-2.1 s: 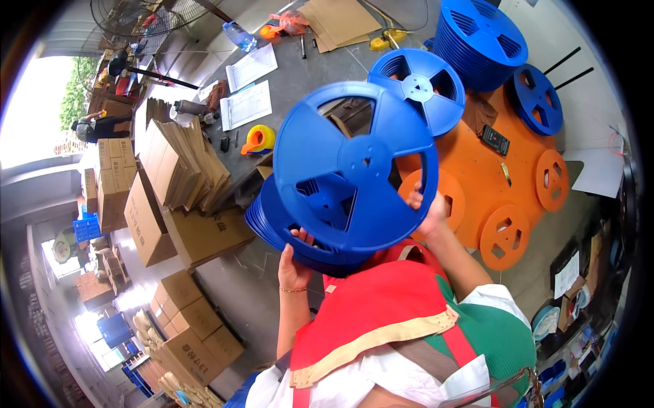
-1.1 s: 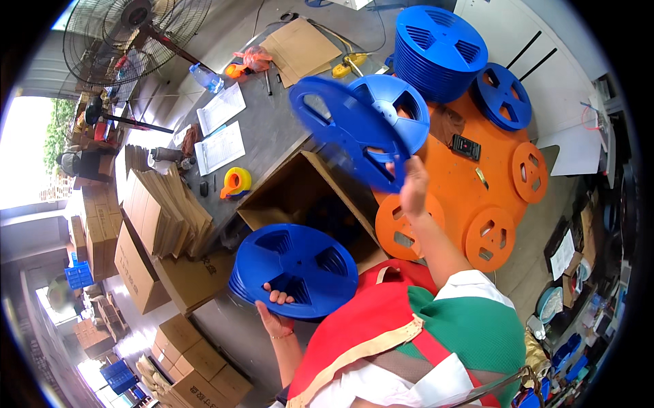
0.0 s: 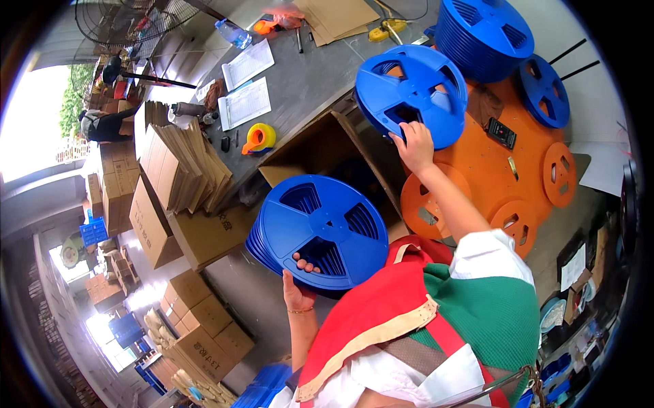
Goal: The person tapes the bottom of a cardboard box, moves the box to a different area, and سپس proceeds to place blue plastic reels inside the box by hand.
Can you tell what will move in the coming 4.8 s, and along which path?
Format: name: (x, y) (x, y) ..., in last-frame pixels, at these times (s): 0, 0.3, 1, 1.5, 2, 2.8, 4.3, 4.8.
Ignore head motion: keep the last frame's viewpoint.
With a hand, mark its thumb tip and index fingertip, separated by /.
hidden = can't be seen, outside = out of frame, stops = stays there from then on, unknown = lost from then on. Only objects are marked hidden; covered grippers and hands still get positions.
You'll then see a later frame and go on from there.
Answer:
stack of blue plastic reels: (318, 233) (320, 229) (321, 228) (320, 237) (309, 251) (281, 299) (261, 240) (302, 202)
blue plastic reel: (412, 95) (390, 140) (331, 220) (328, 227) hidden hidden hidden hidden
blue plastic reel: hidden (419, 87) (419, 87) (413, 92) (350, 185) (277, 288) (283, 232) hidden
pair of blue plastic reels: (353, 183) (353, 183) (353, 183) (353, 183) (353, 183) (353, 183) (366, 190) (383, 194)
left hand: (285, 272)/(296, 254) (293, 257)/(298, 246) (295, 270)/(299, 253) (295, 280)/(297, 265) (275, 274)/(292, 256) (260, 339)/(261, 327) (290, 298)/(284, 290) (362, 223)/(362, 217)
right hand: (396, 135)/(403, 126) (460, 158)/(446, 161) (397, 167)/(397, 170) (396, 133)/(403, 123) (415, 195)/(408, 196) (367, 213)/(369, 213) (369, 211)/(372, 213) (385, 207)/(386, 205)

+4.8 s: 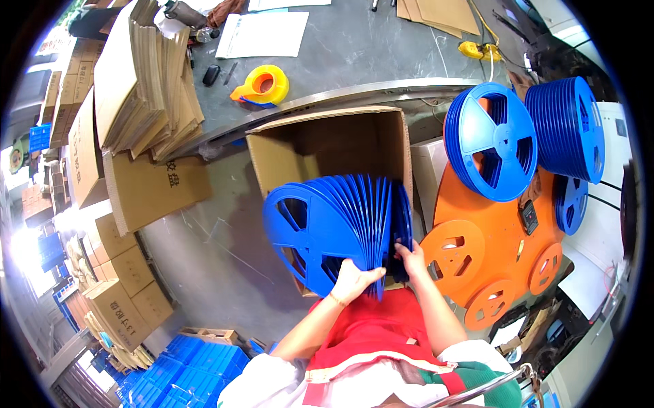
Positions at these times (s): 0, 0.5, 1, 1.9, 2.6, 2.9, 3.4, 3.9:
stack of blue plastic reels: (332, 235) (349, 236) (344, 233) (324, 197) (358, 198) stops
blue plastic reel: (497, 140) (497, 140) (497, 140) (497, 140) (499, 140) (488, 154) (428, 175) (387, 192)
blue plastic reel: hidden hidden hidden hidden hidden (531, 147) (531, 147) (516, 152)
left hand: (382, 271)/(381, 261) (415, 273)/(412, 263) (418, 282)/(423, 270) (320, 227)/(299, 226) (340, 270)/(336, 266) (356, 240)/(355, 237) (319, 218)/(346, 206) (284, 235)/(310, 220)
right hand: (397, 245)/(398, 241) (421, 245)/(415, 239) (446, 242)/(421, 244) (345, 220)/(360, 215) (459, 174)/(477, 167) (473, 214)/(487, 203) (489, 177)/(471, 171) (488, 189)/(497, 182)

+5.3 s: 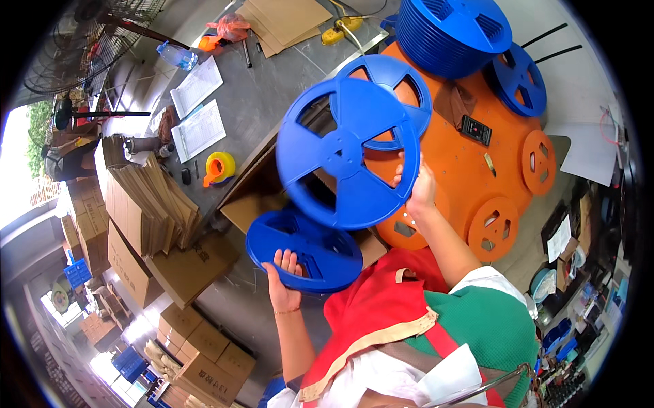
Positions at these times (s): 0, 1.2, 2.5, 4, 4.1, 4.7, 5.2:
blue plastic reel: (345, 153) (311, 249) hidden hidden hidden hidden hidden
blue plastic reel: (383, 100) (370, 144) (285, 274) (312, 290) (310, 293) (285, 313) (282, 308)
stack of blue plastic reels: (305, 252) (310, 253) (251, 273) (314, 295) (313, 298) (288, 316) (280, 313)
short stack of blue plastic reels: (460, 24) (460, 24) (460, 24) (455, 18) (451, 16) (380, 115) (377, 139)
left hand: (263, 264)/(278, 251) (273, 267)/(284, 263) (267, 343)/(257, 317) (289, 325)/(295, 324) (290, 329)/(295, 328) (264, 365)/(269, 345) (254, 336)/(255, 322)
right hand: (422, 156)/(407, 160) (448, 150)/(426, 154) (389, 229)/(364, 243) (412, 34)/(426, 29) (423, 42)/(428, 36) (392, 163)/(389, 160) (379, 181)/(384, 167)

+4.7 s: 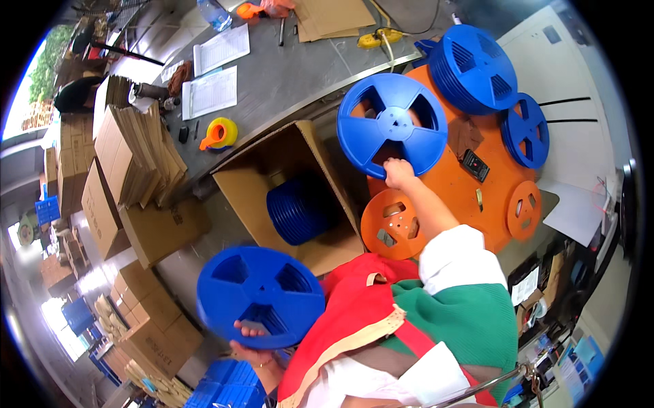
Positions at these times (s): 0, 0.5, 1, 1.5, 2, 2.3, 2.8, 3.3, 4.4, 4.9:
stack of blue plastic reels: (262, 296) (255, 291) (266, 270) (264, 284) (262, 270) (275, 265) (267, 289) (251, 278) (265, 271) (275, 267)
blue plastic reel: hidden (363, 143) (280, 248) (266, 277) hidden hidden hidden hidden hidden hidden
blue plastic reel: hidden (395, 134) (395, 134) (392, 141) (322, 228) (291, 279) (277, 295) hidden hidden hidden
blue plastic reel: hidden hidden hidden hidden (398, 137) (398, 137) (387, 138) (304, 240) (273, 271) hidden
blue plastic reel: hidden hidden hidden hidden hidden hidden hidden (393, 143) (363, 166) (293, 261)
left hand: (228, 342)/(236, 322) (222, 310)/(227, 295) (231, 301)/(241, 287) (240, 312)/(243, 299) (231, 289)/(242, 278) (242, 307)/(250, 301) (243, 308)/(251, 302) (231, 297)/(247, 283) (240, 298)/(249, 293) (255, 303)/(255, 290)
right hand: (392, 173)/(389, 170) (386, 182)/(393, 171) (353, 218)/(341, 226) (368, 186)/(375, 176) (387, 228)/(381, 229) (360, 198)/(362, 197) (376, 180)/(384, 175) (371, 240)/(363, 246) (429, 192)/(414, 192) (367, 228)/(358, 231)

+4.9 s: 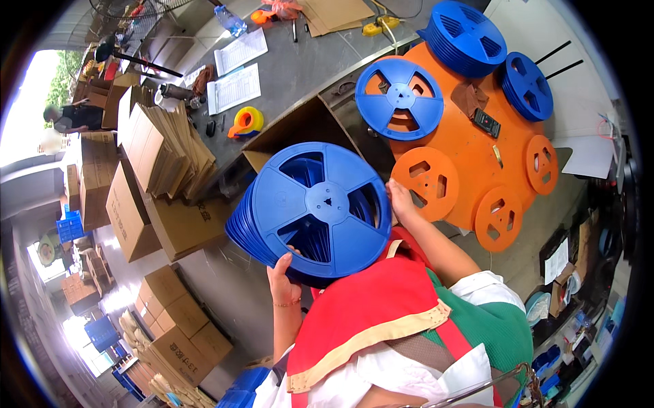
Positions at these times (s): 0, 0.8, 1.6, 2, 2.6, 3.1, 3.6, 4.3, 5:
stack of blue plastic reels: (307, 216) (325, 204) (299, 207) (289, 181) (341, 166) (331, 180) (307, 193) (316, 197) (297, 192)
small bunch of blue plastic reels: hidden hidden (337, 166) (350, 186) hidden hidden hidden hidden hidden
small bunch of blue plastic reels: hidden hidden hidden hidden hidden hidden (355, 169) (362, 171) (369, 173)
left hand: (287, 255)/(286, 245) (338, 225)/(336, 216) (319, 229)/(315, 226) (306, 212)/(304, 210) (355, 176)/(353, 173) (353, 205)/(358, 201) (336, 217)/(337, 216) (340, 218)/(343, 213) (319, 209)/(304, 204)
right hand: (392, 179)/(383, 185) (342, 232)/(335, 222) (345, 189)/(350, 187) (348, 202)/(355, 192) (379, 227)/(380, 219) (354, 218)/(359, 197) (363, 197)/(368, 190) (355, 240)/(356, 228) (383, 204)/(386, 199)

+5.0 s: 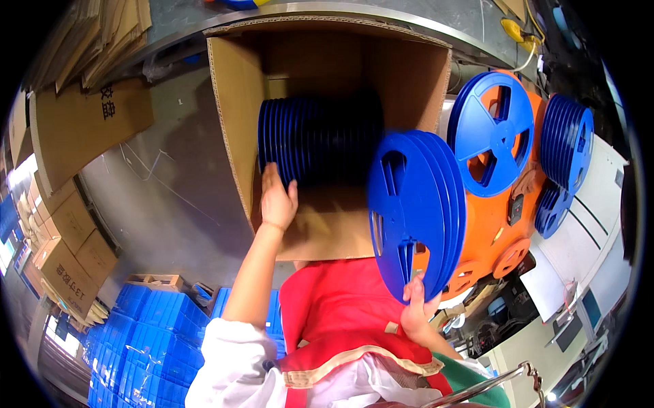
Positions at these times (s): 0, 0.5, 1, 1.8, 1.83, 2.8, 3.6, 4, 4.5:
small bunch of blue plastic reels: (417, 214) (427, 206) (357, 159) (321, 156) (334, 152) (430, 181) (273, 136) (254, 134) (257, 110)
open cardboard box: (327, 138) (327, 138) (327, 138) (327, 138) (327, 138) (309, 143) (299, 143) stops
left hand: (292, 183)/(273, 164) (307, 178)/(284, 158) (302, 178)/(286, 160) (332, 237)/(329, 220) (328, 237)/(325, 222) (239, 145)/(229, 156) (296, 299)/(293, 307) (292, 295)/(289, 304) (306, 282)/(299, 284)
right hand: (417, 283)/(421, 276) (435, 281)/(433, 275) (383, 248)/(379, 222) (346, 229)/(339, 224) (357, 232)/(349, 226) (438, 246)/(433, 237) (281, 187)/(277, 184) (256, 183)/(276, 159) (266, 180)/(269, 173)

